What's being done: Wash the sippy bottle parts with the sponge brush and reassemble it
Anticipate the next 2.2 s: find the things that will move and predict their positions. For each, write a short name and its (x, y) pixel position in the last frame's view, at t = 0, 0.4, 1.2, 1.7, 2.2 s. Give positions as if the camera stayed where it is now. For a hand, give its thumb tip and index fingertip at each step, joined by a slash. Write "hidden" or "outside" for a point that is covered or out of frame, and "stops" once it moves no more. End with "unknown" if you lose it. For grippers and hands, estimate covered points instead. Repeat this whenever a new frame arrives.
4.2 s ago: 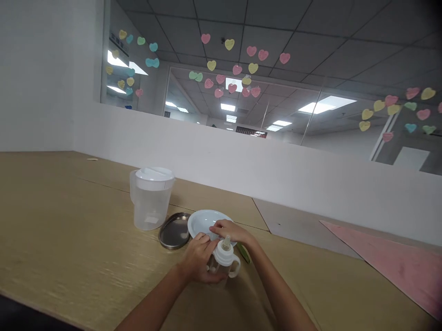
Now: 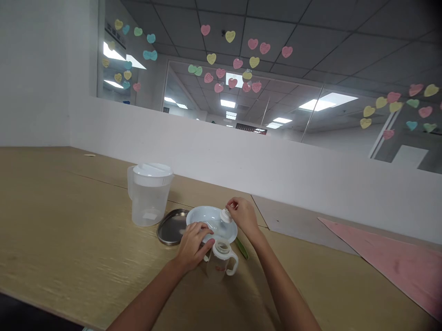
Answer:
white screw collar ring: (226, 216) (206, 229) stops
clear silicone nipple: (229, 211) (210, 222) (207, 225) (206, 225) (210, 221)
left hand: (213, 239)/(215, 235) (210, 233)/(208, 219) stops
right hand: (230, 206)/(228, 207) (208, 220)/(210, 219) (209, 225)/(201, 212) (211, 227)/(204, 215) (213, 218)/(212, 216)

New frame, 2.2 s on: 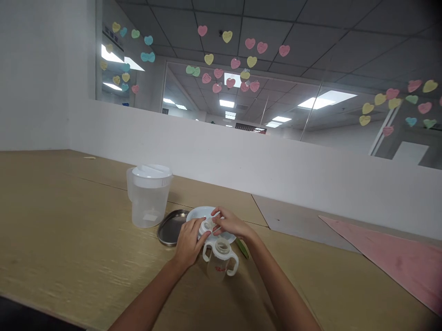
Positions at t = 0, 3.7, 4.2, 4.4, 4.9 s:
white screw collar ring: (206, 229) (219, 235) stops
right hand: (213, 218)/(212, 216) (213, 258)/(219, 239) (227, 256)/(228, 236) (246, 237)/(243, 229) (239, 246)/(237, 235)

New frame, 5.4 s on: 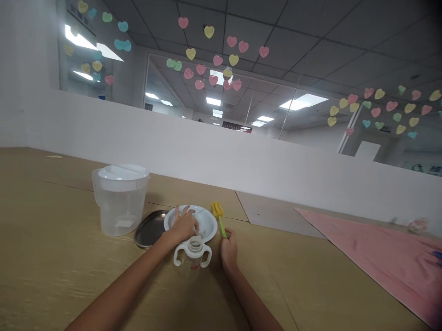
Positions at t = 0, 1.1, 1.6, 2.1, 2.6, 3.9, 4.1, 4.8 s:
weighted straw with disc: hidden (178, 214) (155, 206) (151, 216) (146, 230) stops
clear dome bottle cap: (190, 225) (190, 225) (190, 225) (190, 225) hidden (177, 216) stops
yellow sponge brush with green handle: (220, 222) (205, 220) (205, 222) (211, 218) (212, 218) (207, 220) (203, 223) (205, 228)
left hand: (195, 234)/(197, 232) (182, 210)/(185, 208) (161, 205)/(160, 203) (163, 214)/(164, 212) (191, 228)/(196, 222) (182, 220)/(182, 205) (181, 220)/(182, 205) (180, 217)/(181, 207)
right hand: (226, 239)/(224, 230) (218, 230)/(216, 235) (220, 232)/(218, 237) (222, 230)/(220, 236) (223, 229)/(220, 235) (220, 231)/(217, 235) (218, 232)/(216, 236) (220, 232)/(220, 245)

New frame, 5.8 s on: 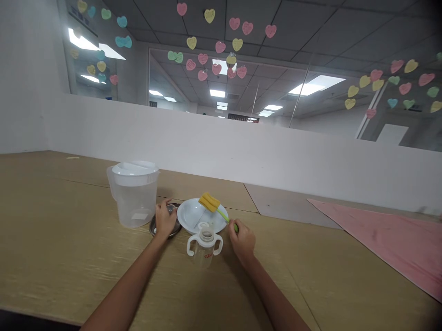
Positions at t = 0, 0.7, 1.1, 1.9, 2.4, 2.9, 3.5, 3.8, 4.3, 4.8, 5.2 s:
white screw collar ring: (204, 226) (204, 226) (204, 226) (204, 226) (204, 226) (204, 226) (204, 214) (193, 201) (168, 217) (167, 225) (168, 226)
clear silicone nipple: hidden hidden (210, 220) (179, 209) (169, 214) hidden hidden hidden hidden hidden hidden
left hand: (175, 208)/(171, 200) (196, 210)/(201, 210) (205, 224)/(211, 218) (189, 206)/(187, 202) (170, 217)/(173, 216) (173, 210)/(177, 209) (203, 218)/(205, 210) (194, 202)/(193, 196) (170, 219)/(169, 208) (174, 219)/(174, 211) (211, 255)/(211, 230)

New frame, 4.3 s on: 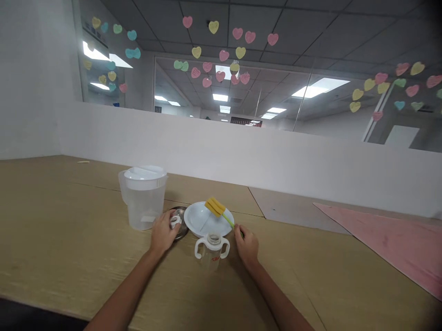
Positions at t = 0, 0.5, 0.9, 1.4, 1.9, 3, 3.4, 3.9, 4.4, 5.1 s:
clear sippy bottle with white handles: (211, 252) (211, 252) (215, 254) (220, 257) (185, 220) (187, 220) (196, 226) (183, 216) (202, 250) (211, 249)
white screw collar ring: (175, 221) (175, 228) stops
yellow sponge brush with green handle: (224, 216) (226, 215) (225, 216) (229, 213) (224, 221) (225, 230) (218, 232) (229, 224) (239, 226) (231, 231)
left hand: (177, 223)/(177, 212) (181, 223)/(181, 215) (219, 259)/(218, 234) (224, 272)/(220, 245) (192, 223)/(183, 210) (186, 224)/(200, 221) (196, 231)/(208, 231) (185, 222)/(198, 214) (205, 256)/(205, 234) (214, 258)/(211, 234)
right hand: (237, 226)/(236, 238) (238, 226)/(235, 237) (237, 226)/(235, 237) (240, 225)/(238, 235) (238, 229)/(237, 238) (241, 231)/(242, 240) (232, 236)/(234, 242) (244, 226)/(244, 235) (245, 231)/(241, 233) (238, 236)/(237, 240)

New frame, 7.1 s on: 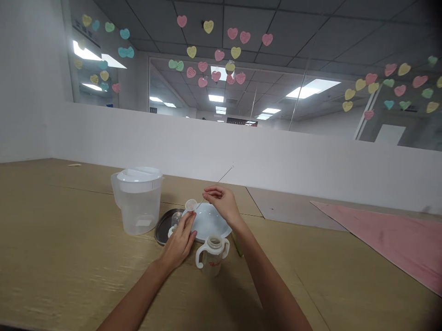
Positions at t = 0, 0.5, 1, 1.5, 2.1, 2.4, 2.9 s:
clear silicone nipple: (191, 207) (197, 206) (195, 210) (196, 216) (198, 218) (198, 220) (199, 222)
thin wire straw brush: (215, 186) (216, 182) (207, 183) (200, 188) (185, 205) (189, 206) (197, 208)
left hand: (194, 232)/(197, 214) (195, 233)/(198, 214) (198, 235)/(199, 215) (198, 234)/(202, 219) (200, 236)/(201, 224) (200, 238)/(203, 228) (201, 238)/(204, 226)
right hand: (204, 195)/(205, 192) (204, 195)/(201, 193) (198, 201)/(193, 198) (197, 205)/(189, 202) (195, 215)/(186, 219) (187, 211)/(178, 203) (200, 201)/(191, 195)

